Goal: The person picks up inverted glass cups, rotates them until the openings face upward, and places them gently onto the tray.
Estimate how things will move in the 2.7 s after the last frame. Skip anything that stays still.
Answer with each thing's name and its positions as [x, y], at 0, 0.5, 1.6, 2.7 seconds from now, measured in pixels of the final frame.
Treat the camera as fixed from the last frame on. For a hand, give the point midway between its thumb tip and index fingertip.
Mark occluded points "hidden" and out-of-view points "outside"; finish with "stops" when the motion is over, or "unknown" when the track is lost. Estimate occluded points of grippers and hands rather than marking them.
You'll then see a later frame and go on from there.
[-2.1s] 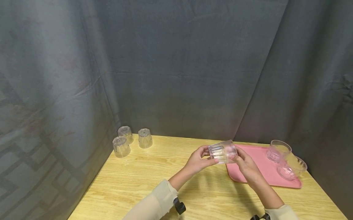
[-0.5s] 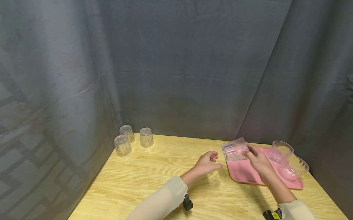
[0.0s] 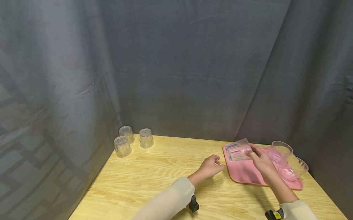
clear glass cup: [239, 150] [242, 150] [246, 147] [249, 147]
left hand: [226, 164] [229, 166] [233, 173] [234, 175]
right hand: [252, 148] [255, 147] [260, 145] [262, 144]

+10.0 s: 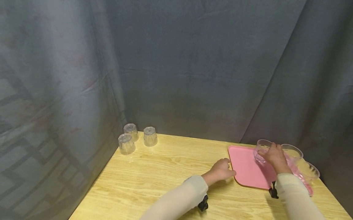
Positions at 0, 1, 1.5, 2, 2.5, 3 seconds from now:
left hand: [236, 170] [221, 161] [213, 157] [205, 152] [190, 145] unknown

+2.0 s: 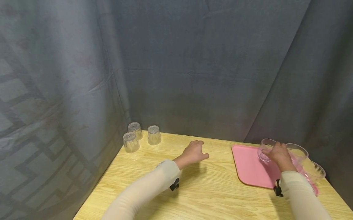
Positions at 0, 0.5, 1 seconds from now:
left hand: [208, 150] [194, 144] unknown

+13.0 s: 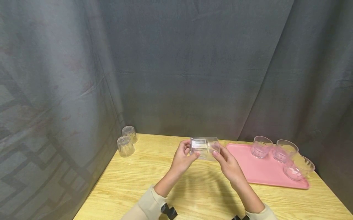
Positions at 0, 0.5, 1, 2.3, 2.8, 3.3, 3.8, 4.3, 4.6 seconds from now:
clear glass cup: [205, 148] [207, 149] [210, 148] [222, 150] [229, 149] [237, 151] [244, 151] [251, 154] [253, 155]
left hand: [198, 148] [201, 149] [203, 149] [215, 152] [219, 155] [223, 158] [227, 161] [232, 163] [234, 166]
right hand: [217, 148] [219, 149] [220, 149] [235, 149] [244, 149] [252, 149] [259, 149] [266, 151] [268, 151]

